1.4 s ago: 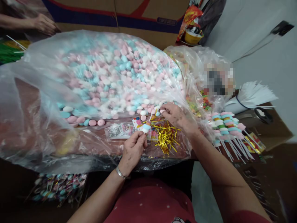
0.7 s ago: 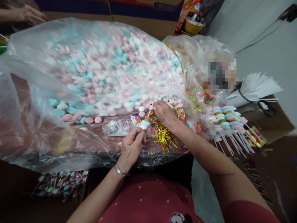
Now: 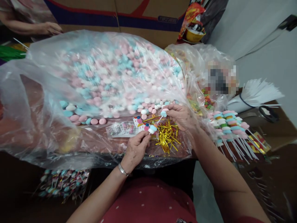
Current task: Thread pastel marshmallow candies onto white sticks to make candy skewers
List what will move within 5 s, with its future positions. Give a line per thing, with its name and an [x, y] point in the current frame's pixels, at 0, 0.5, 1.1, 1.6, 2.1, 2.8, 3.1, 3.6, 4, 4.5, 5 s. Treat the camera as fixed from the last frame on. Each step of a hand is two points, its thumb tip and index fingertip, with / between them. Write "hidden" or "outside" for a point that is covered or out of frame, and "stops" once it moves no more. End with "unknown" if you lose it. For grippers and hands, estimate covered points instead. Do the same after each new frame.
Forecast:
white stick with pastel marshmallows: [152, 129] [152, 128] [153, 129] [151, 127] [144, 122] [146, 124] [146, 124] [157, 131] [158, 130] [160, 132] [158, 131]
pastel blue and pink marshmallow: [164, 113] [161, 113] [159, 116] [154, 121] [145, 116] [147, 118] [148, 119] [161, 127] [163, 126] [164, 129] [162, 127]
red-orange gummy ring: hidden hidden hidden hidden hidden hidden hidden [177, 121] [171, 121] [169, 123] [169, 120]
left hand: [150, 136]/[149, 144] [149, 135]/[148, 144] [149, 136]/[149, 143] [148, 135]/[147, 143] [142, 132]/[143, 140] [145, 134]/[144, 141] [144, 134]/[144, 141] [151, 140]/[151, 146] [152, 139]/[151, 147] [152, 140]/[153, 145] [151, 138]/[150, 146]
right hand: [164, 111]/[163, 110] [164, 114]/[157, 109] [162, 116]/[156, 110] [162, 119]/[156, 111] [154, 115]/[154, 117] [183, 124]/[182, 128] [180, 126]/[179, 129] [177, 122]/[174, 122] [171, 121]/[170, 119] [171, 127]/[167, 125] [170, 120]/[169, 119]

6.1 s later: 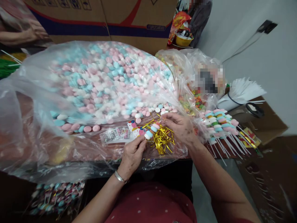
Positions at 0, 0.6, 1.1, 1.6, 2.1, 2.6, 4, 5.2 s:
white stick with pastel marshmallows: [151, 131] [152, 133] [154, 136] [149, 130] [144, 127] [144, 128] [148, 129] [150, 130]
pastel blue and pink marshmallow: [155, 128] [155, 129] [157, 133] [151, 127] [145, 124] [146, 124] [150, 126] [152, 127]
red-orange gummy ring: [161, 119] [161, 123] [160, 131] [153, 124] [147, 119] [148, 120] [152, 122] [155, 123]
left hand: [145, 141]/[148, 140] [145, 142]/[149, 142] [146, 144]/[149, 146] [144, 140]/[143, 148] [140, 138]/[141, 146] [140, 138]/[141, 145] [144, 139]/[145, 143] [145, 140]/[147, 143]
right hand: [164, 120]/[160, 119] [161, 124]/[159, 119] [161, 133]/[157, 131] [167, 112]/[165, 114] [166, 110]/[162, 110] [163, 113]/[160, 113] [164, 115]/[161, 115] [160, 115]/[160, 113]

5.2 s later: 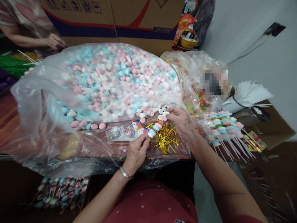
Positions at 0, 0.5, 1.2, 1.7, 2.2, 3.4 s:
pink and white flower marshmallow: [163, 116] [163, 115] [162, 116] [160, 120] [154, 123] hidden
left hand: [149, 139]/[151, 143] [149, 139]/[151, 142] [148, 139]/[151, 143] [148, 139]/[149, 146] [148, 140]/[148, 146] [146, 147]/[143, 141]
right hand: [164, 115]/[165, 113] [162, 117]/[163, 114] [165, 116]/[161, 112] [164, 121]/[157, 117] [160, 125]/[152, 120] [242, 118]/[236, 123]

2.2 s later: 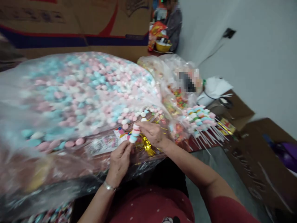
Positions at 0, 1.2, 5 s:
pile of gold twist ties: [147, 144] [147, 144] [143, 133]
left hand: [133, 144]/[134, 150] [131, 152]/[129, 147] [145, 141]/[148, 134]
right hand: [142, 128]/[134, 124] [212, 109]/[209, 113] unknown

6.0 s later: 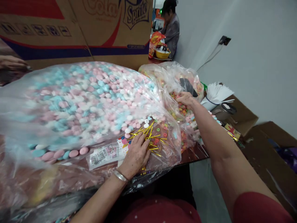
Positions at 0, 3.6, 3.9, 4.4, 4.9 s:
handful of colorful gummy rings: hidden [179, 98] [176, 97] [153, 124] [158, 125]
right hand: [173, 97]/[173, 97] [176, 99]/[177, 99] [175, 102]/[174, 99] [154, 122]/[151, 121] [171, 104]/[173, 101]

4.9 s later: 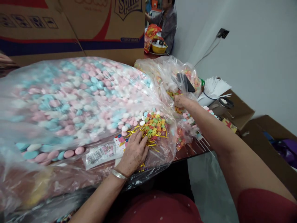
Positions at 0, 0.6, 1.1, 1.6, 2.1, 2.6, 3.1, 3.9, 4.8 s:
pile of gold twist ties: [143, 136] [143, 136] [143, 136] [143, 136] [140, 134] [138, 142] [142, 138] [141, 138] [147, 138]
stack of clear printed wrappers: [104, 154] [104, 154] [104, 154] [104, 154] [104, 154] [100, 154] [108, 153] [113, 145] [115, 155]
handful of colorful gummy rings: hidden hidden hidden [178, 89] [150, 119] [155, 120] stops
left hand: [146, 145]/[149, 138] [147, 144]/[149, 138] [147, 144]/[149, 138] [147, 145]/[149, 138] [149, 145]/[149, 138] [123, 139]/[128, 133] [148, 160]/[156, 155] [106, 150]/[106, 139] [145, 159]/[146, 160]

